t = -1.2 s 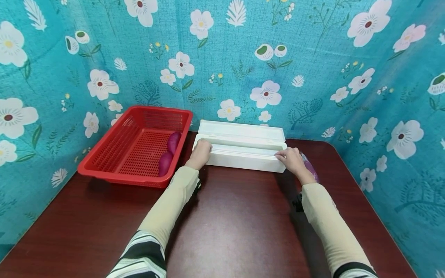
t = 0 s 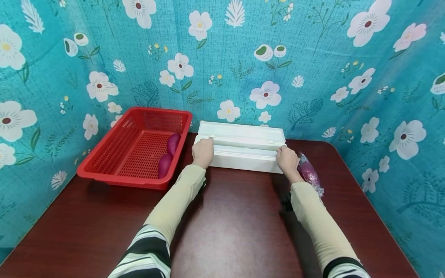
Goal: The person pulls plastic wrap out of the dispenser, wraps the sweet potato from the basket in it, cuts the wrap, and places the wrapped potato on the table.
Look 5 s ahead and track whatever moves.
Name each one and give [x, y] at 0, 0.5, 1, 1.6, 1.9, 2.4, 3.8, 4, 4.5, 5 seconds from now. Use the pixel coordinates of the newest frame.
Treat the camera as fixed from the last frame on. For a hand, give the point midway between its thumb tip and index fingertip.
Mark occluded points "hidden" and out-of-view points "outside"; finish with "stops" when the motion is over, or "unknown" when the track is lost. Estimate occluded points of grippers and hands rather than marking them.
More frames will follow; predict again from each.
clear plastic wrap sheet: hidden [244, 151] [245, 148] [245, 148] [245, 147] [244, 145] [247, 137] [247, 135] [249, 132] [250, 130]
left hand: [213, 145] [215, 149] [217, 142] [214, 139] [214, 139] [213, 133] [214, 113] [215, 111] [216, 106] [217, 100]
right hand: [284, 151] [283, 154] [280, 151] [281, 150] [281, 147] [283, 142] [294, 123] [294, 119] [297, 115] [301, 108]

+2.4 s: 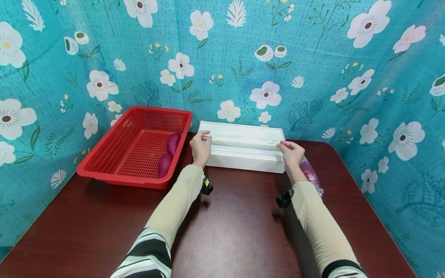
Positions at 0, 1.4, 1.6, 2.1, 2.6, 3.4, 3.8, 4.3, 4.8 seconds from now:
clear plastic wrap sheet: [244, 144] [247, 136] [248, 135] [250, 132] [251, 129] [253, 124] [255, 122] [255, 125] [256, 141]
left hand: [214, 133] [215, 113] [216, 110] [217, 105] [218, 99] [219, 88] [220, 84] [220, 91] [219, 122]
right hand: [284, 142] [294, 123] [294, 119] [297, 115] [301, 108] [308, 97] [313, 93] [320, 99] [327, 126]

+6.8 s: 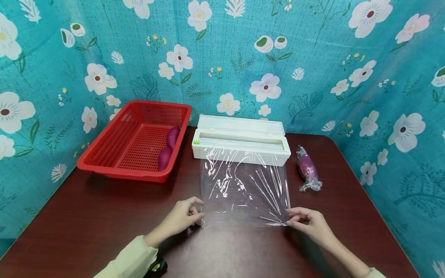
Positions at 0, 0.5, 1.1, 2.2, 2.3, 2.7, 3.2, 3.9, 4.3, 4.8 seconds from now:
left hand: [208, 211] [209, 213] [207, 217] [176, 111] [174, 109] [168, 111] [165, 121] [170, 131] [172, 134] [174, 134]
right hand: [292, 219] [284, 220] stops

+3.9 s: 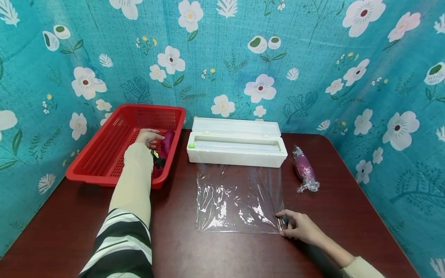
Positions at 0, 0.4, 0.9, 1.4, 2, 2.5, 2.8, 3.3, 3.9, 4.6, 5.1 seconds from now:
purple sweet potato: [168, 141] [168, 141] [167, 140] [167, 139] [167, 139] [166, 139] [163, 136] [156, 127] [170, 110] [223, 146] [240, 182]
left hand: [164, 134] [165, 138] [168, 138] [168, 139] [168, 138] [166, 135] [163, 132] [155, 123] [170, 106] [223, 141] [243, 178]

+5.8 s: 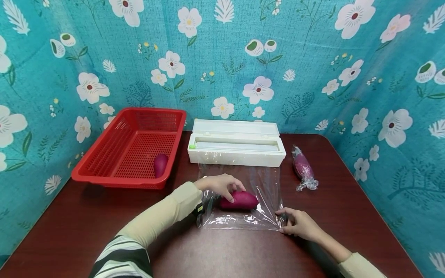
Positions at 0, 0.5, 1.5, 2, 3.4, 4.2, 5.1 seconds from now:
left hand: [243, 198] [241, 195] [203, 223] [206, 224] [210, 218] [204, 204] [206, 192]
right hand: [282, 222] [281, 223] [286, 227] [284, 232] [287, 218] [289, 214] [278, 203]

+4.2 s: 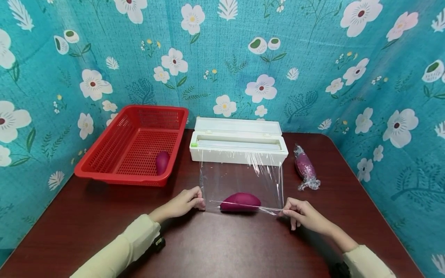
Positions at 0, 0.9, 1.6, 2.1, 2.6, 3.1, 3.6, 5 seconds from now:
purple sweet potato: [241, 202] [241, 202] [239, 192] [239, 188] [239, 187] [240, 186] [240, 184] [241, 171]
clear plastic wrap sheet: [242, 187] [239, 184] [238, 181] [238, 179] [238, 178] [239, 177] [239, 176] [241, 168]
left hand: [205, 202] [208, 190] [214, 186] [224, 190] [224, 194] [225, 193] [225, 192] [231, 166]
right hand: [290, 214] [280, 202] [270, 199] [268, 194] [260, 196] [261, 190] [258, 184] [256, 172]

